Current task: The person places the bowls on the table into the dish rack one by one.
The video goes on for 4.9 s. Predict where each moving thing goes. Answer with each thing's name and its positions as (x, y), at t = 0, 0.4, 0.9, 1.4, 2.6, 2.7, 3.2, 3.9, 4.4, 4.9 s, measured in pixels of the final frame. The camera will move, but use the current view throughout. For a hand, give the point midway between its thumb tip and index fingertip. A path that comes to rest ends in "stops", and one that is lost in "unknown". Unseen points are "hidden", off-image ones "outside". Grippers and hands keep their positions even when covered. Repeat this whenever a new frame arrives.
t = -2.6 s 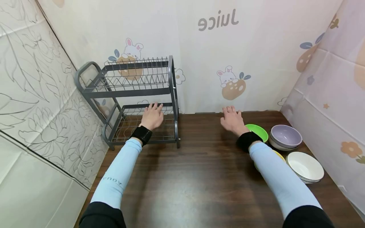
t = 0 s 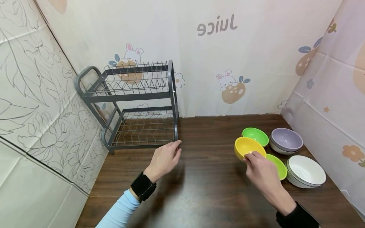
yellow bowl: (250, 149) (232, 143) (216, 140) (208, 139) (197, 141) (195, 141) (176, 137) (153, 133) (140, 128) (133, 124)
left hand: (186, 146) (189, 146) (202, 145) (205, 146) (200, 148) (198, 149) (180, 147) (159, 142) (147, 134) (140, 128)
right hand: (252, 161) (236, 156) (220, 154) (212, 154) (203, 159) (202, 158) (206, 154) (207, 154) stops

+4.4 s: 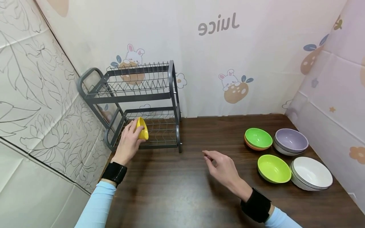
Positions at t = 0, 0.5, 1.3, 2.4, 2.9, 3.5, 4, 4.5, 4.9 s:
yellow bowl: (141, 129) (135, 125) (128, 119) (131, 116) (130, 116) stops
left hand: (148, 135) (142, 129) (135, 123) (134, 119) (132, 119) (166, 144) (189, 162) stops
right hand: (210, 157) (211, 157) (212, 158) (214, 158) (214, 159) (208, 160) (205, 162) (245, 160) (275, 176)

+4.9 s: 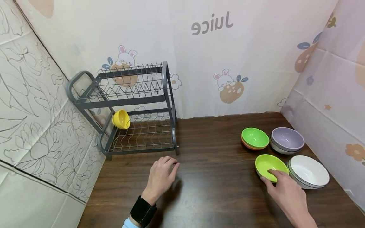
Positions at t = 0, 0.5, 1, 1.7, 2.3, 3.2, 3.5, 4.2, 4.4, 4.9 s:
lime green bowl: (271, 167) (272, 168) (271, 168) (262, 158) (249, 151) (225, 146) (218, 145) (208, 148) (205, 150) (200, 149)
left hand: (184, 165) (183, 166) (182, 166) (179, 164) (181, 163) (190, 157) (198, 152) (206, 151) (206, 155) (204, 156)
right hand: (273, 176) (272, 179) (272, 180) (267, 170) (253, 163) (231, 159) (225, 159) (214, 163) (212, 164) (206, 165)

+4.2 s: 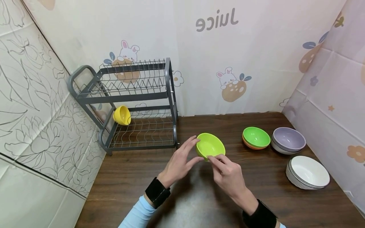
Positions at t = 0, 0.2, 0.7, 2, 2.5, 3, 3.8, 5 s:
lime green bowl: (210, 147) (207, 148) (202, 147) (152, 135) (145, 124) (135, 119) (138, 115) (137, 114)
left hand: (207, 150) (208, 153) (205, 155) (160, 143) (152, 130) (143, 123) (143, 118) (152, 122)
right hand: (215, 161) (213, 163) (208, 164) (210, 161) (212, 162) (212, 164) stops

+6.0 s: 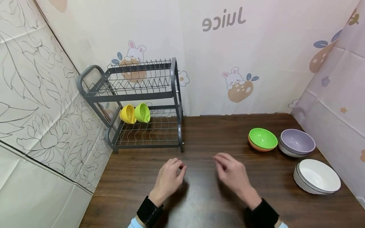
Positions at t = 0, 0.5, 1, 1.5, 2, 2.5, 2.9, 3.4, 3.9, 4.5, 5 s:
bright green bowl: (263, 138) (263, 138) (262, 137) (262, 136) (256, 131) (238, 134) (230, 134) (219, 139) (208, 145) (202, 147) (198, 149)
left hand: (191, 170) (192, 170) (195, 169) (196, 170) (196, 170) (197, 170) (199, 163) (200, 155) (201, 150) stops
right hand: (222, 161) (261, 144) (262, 146) (264, 145) (258, 141) (241, 147) (234, 148) (225, 155) (216, 161) (210, 164) (204, 168)

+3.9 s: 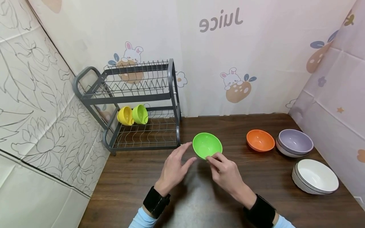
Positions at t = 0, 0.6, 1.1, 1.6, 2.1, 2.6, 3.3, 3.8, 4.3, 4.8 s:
bright green bowl: (207, 146) (201, 149) (197, 151) (172, 145) (152, 130) (151, 120) (152, 114) (154, 114) stops
left hand: (200, 151) (199, 152) (198, 153) (177, 147) (161, 131) (160, 121) (161, 115) stops
right hand: (215, 162) (209, 166) (203, 170) (203, 167) (205, 168) (207, 168) (209, 167) stops

